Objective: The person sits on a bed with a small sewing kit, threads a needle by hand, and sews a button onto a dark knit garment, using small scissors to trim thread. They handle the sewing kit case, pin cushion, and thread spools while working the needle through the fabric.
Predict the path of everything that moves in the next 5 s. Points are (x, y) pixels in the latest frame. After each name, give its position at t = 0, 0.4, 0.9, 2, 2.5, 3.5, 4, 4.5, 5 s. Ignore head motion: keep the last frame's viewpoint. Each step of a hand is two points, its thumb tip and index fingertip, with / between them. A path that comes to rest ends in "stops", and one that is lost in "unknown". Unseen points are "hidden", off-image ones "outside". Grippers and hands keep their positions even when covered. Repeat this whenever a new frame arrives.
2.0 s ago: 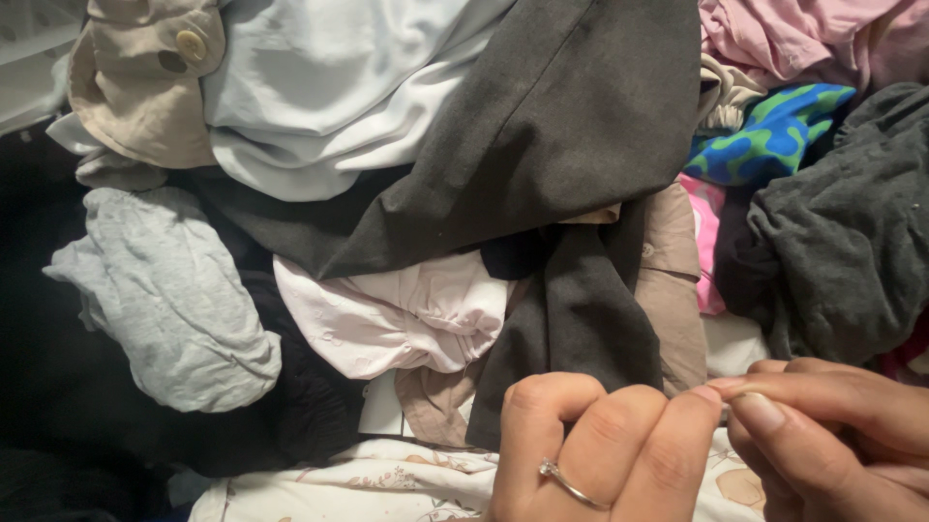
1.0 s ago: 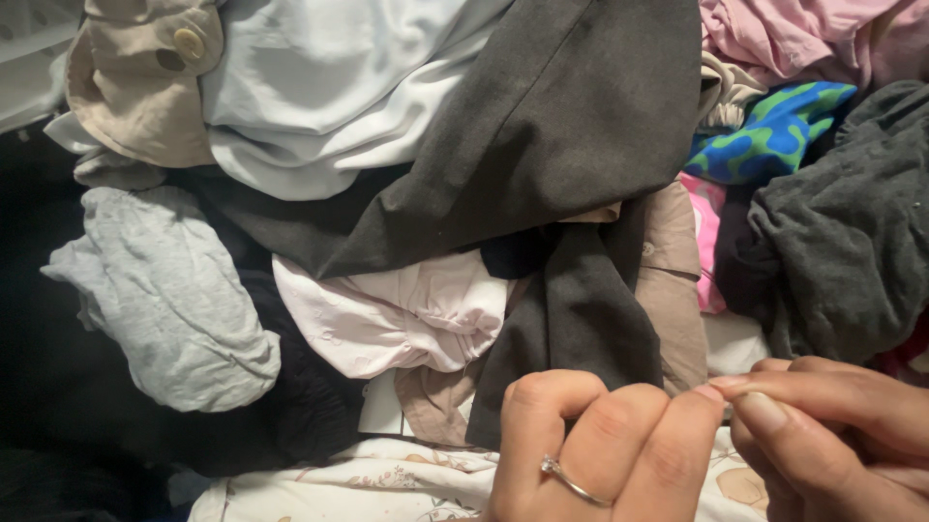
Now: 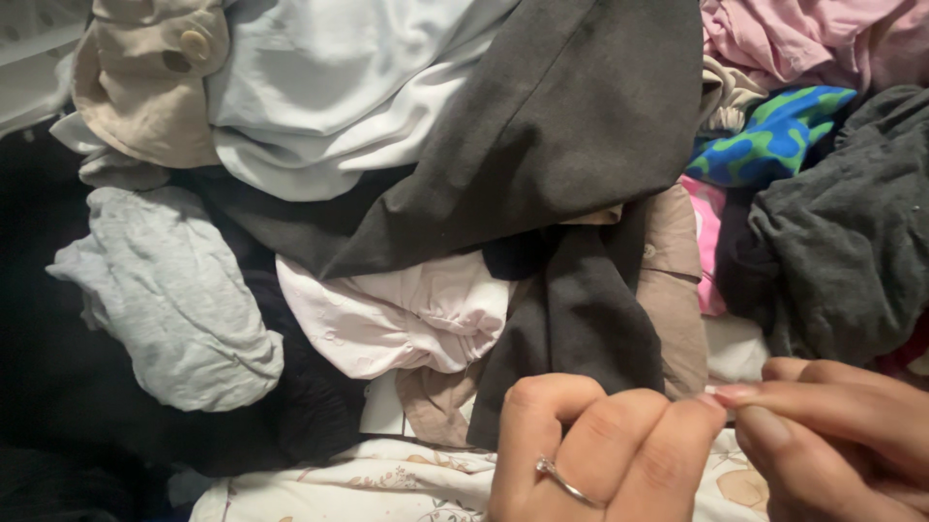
length of dark thread: hidden hidden hidden (621, 420) outside outside hidden hidden hidden
left hand: (717, 455)/(699, 404) (653, 402)/(665, 358) (652, 417)/(650, 385) (594, 334)/(592, 314) outside unknown
right hand: (753, 428)/(749, 400) (745, 424)/(732, 395) (704, 401)/(689, 376) (649, 425)/(640, 410) outside outside outside outside outside

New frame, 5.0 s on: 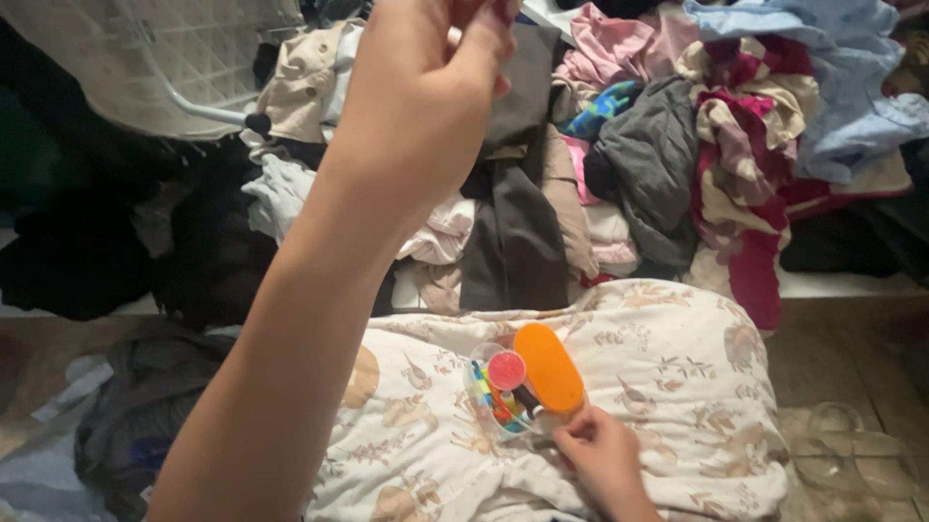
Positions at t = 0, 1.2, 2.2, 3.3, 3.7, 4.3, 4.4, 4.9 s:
dark thread spool: hidden hidden (706, 136) (715, 153) (725, 154) (731, 251) (722, 279) (702, 305)
left hand: outside/(521, 13) (588, 159)/(594, 147) (556, 252)/(577, 197) (604, 260)/(631, 257) (605, 269)/(616, 271) (569, 332)/(570, 334) (548, 357)/(546, 363) (468, 403)/(464, 400)
right hand: (557, 432)/(569, 435) (612, 174)/(597, 164) (672, 47)/(661, 71) (656, 75)/(636, 98) (663, 75)/(647, 101) (693, 183)/(674, 196) (688, 221)/(671, 233) (685, 262)/(678, 267)

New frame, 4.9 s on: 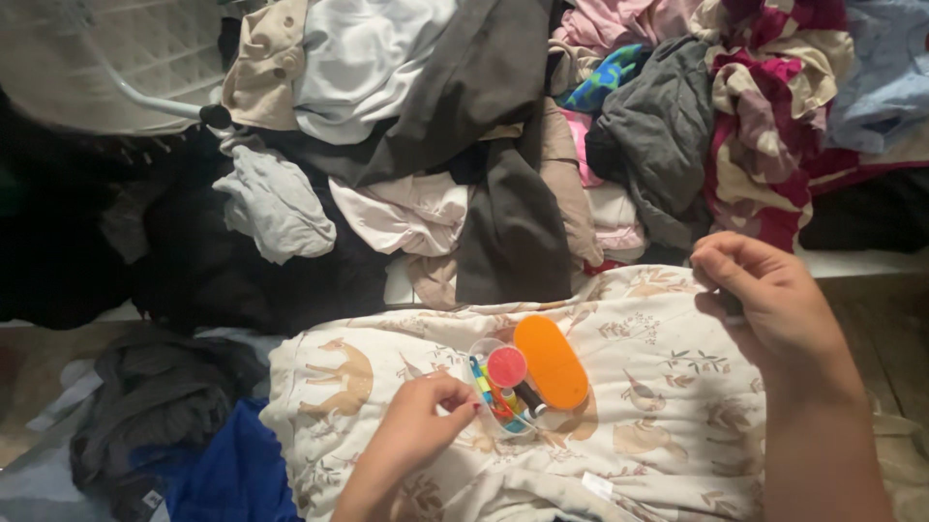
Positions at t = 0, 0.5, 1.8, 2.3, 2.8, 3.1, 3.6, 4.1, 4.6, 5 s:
dark thread spool: (730, 304) (705, 293) hidden hidden hidden hidden (683, 312) (784, 333) (778, 353) (776, 358)
sewing needle: hidden hidden hidden hidden hidden hidden hidden (536, 342) (522, 355) (487, 359)
left hand: (474, 408)/(470, 405) (452, 412)/(448, 407) (456, 335)/(454, 333) (452, 376)/(450, 374) (435, 376)/(435, 368) (428, 368)/(427, 359) (429, 346)/(426, 341) (524, 350)/(524, 340) (503, 366)/(506, 355) (474, 367)/(476, 354)
right hand: (712, 256)/(703, 262) (689, 244)/(684, 249) (630, 305)/(627, 305) (533, 299)/(522, 284) (534, 293)/(536, 287) (614, 258)/(616, 261) (669, 266)/(668, 268) (754, 316)/(756, 318) (762, 328)/(769, 333) (756, 335)/(761, 338)

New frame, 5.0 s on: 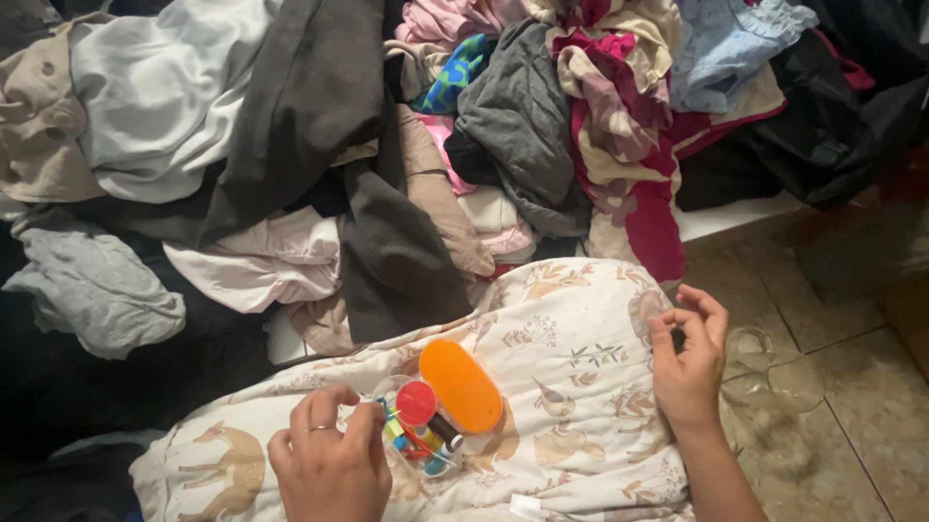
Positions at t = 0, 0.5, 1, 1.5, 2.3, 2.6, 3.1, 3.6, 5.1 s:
dark thread spool: (676, 338) (681, 341) (711, 413) stops
left hand: (376, 429)/(375, 415) (369, 440)/(364, 428) (382, 429)/(391, 419) (367, 421)/(364, 414) (352, 459)/(353, 440) (380, 471)/(377, 449) (385, 472)/(382, 466) (314, 436)/(317, 422) (258, 387)/(257, 385)
right hand: (653, 321)/(659, 323) (658, 327)/(659, 321) (489, 380)/(457, 354) (425, 392)/(431, 407) (430, 332)/(431, 333) (393, 310)/(391, 307) (374, 260)/(369, 255) (572, 413)/(574, 408) (619, 364)/(615, 360)

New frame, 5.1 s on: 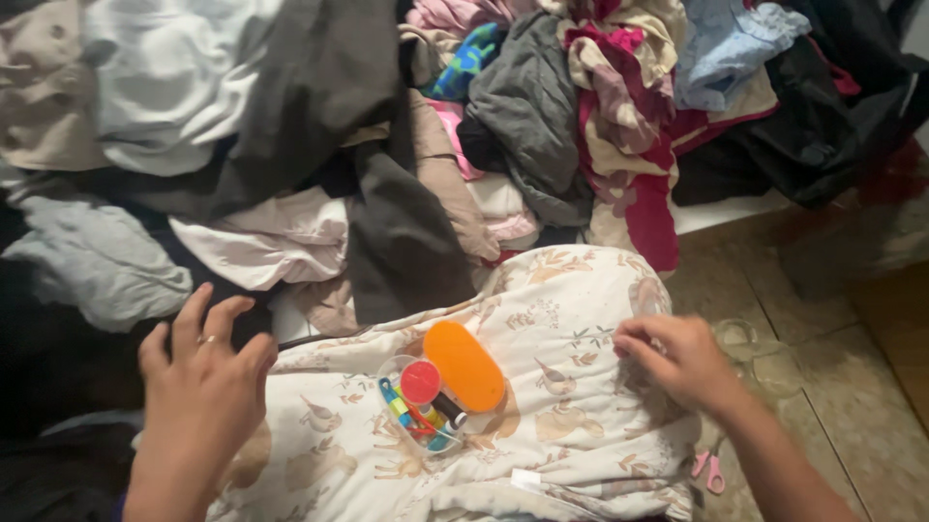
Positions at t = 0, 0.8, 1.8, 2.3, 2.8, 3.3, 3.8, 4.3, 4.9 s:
length of dark thread: hidden (475, 288) (625, 297) hidden hidden hidden hidden (605, 308) (601, 307)
left hand: (265, 359)/(264, 358) (314, 307)/(317, 295) (626, 298)/(623, 301) (625, 307)/(629, 305) (614, 302)/(613, 300) (598, 305)/(596, 303) (604, 311)/(603, 309) (588, 309)/(587, 308) (579, 310)/(580, 302)
right hand: (619, 342)/(615, 339) (631, 277)/(626, 277) (630, 297)/(628, 299) (791, 422)/(795, 430) (719, 452)/(732, 458) (694, 467)/(728, 478) (662, 330)/(661, 312) (624, 307)/(619, 294) (619, 312)/(612, 297)

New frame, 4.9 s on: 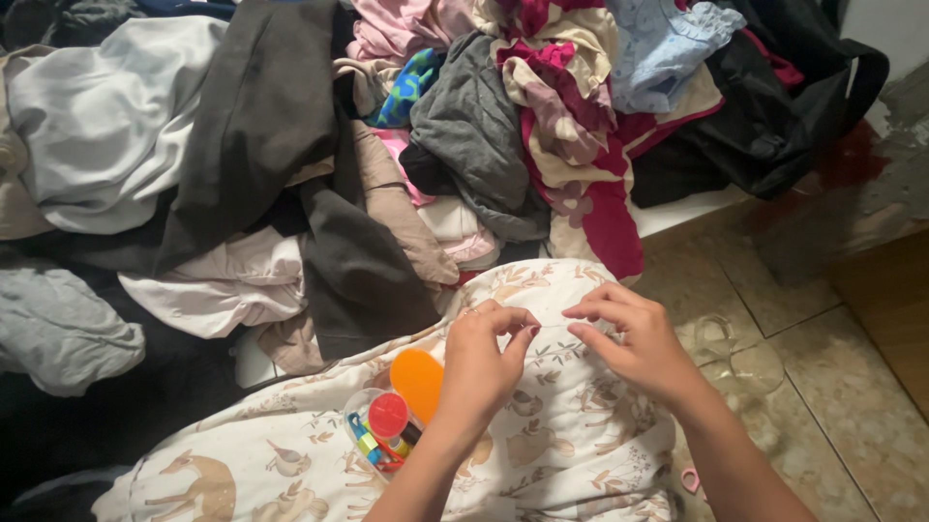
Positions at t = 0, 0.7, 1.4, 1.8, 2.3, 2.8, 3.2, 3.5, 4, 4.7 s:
small pink scissors: (691, 477) (691, 477) (691, 477) (691, 477) (691, 477) (721, 475) (708, 498) (692, 438) (558, 387) (703, 439)
length of dark thread: (555, 326) (557, 325) (570, 322) (577, 328) (546, 332) hidden hidden hidden hidden hidden
left hand: (533, 331)/(534, 323) (537, 333)/(538, 328) (529, 331)/(531, 328) (523, 338)/(524, 334) (508, 338)/(507, 330) (475, 350)/(472, 343) (452, 353)/(453, 345) (458, 355)/(458, 349) (458, 354)/(456, 346) (452, 354)/(450, 346)
right hand: (575, 330)/(567, 314) (577, 324)/(577, 318) (615, 319)/(613, 311) (629, 329)/(629, 322) (726, 440)/(729, 440) (696, 464)/(718, 483) (688, 458)/(703, 476) (618, 433)/(586, 439) (581, 380)/(553, 383) (710, 438)/(694, 420)

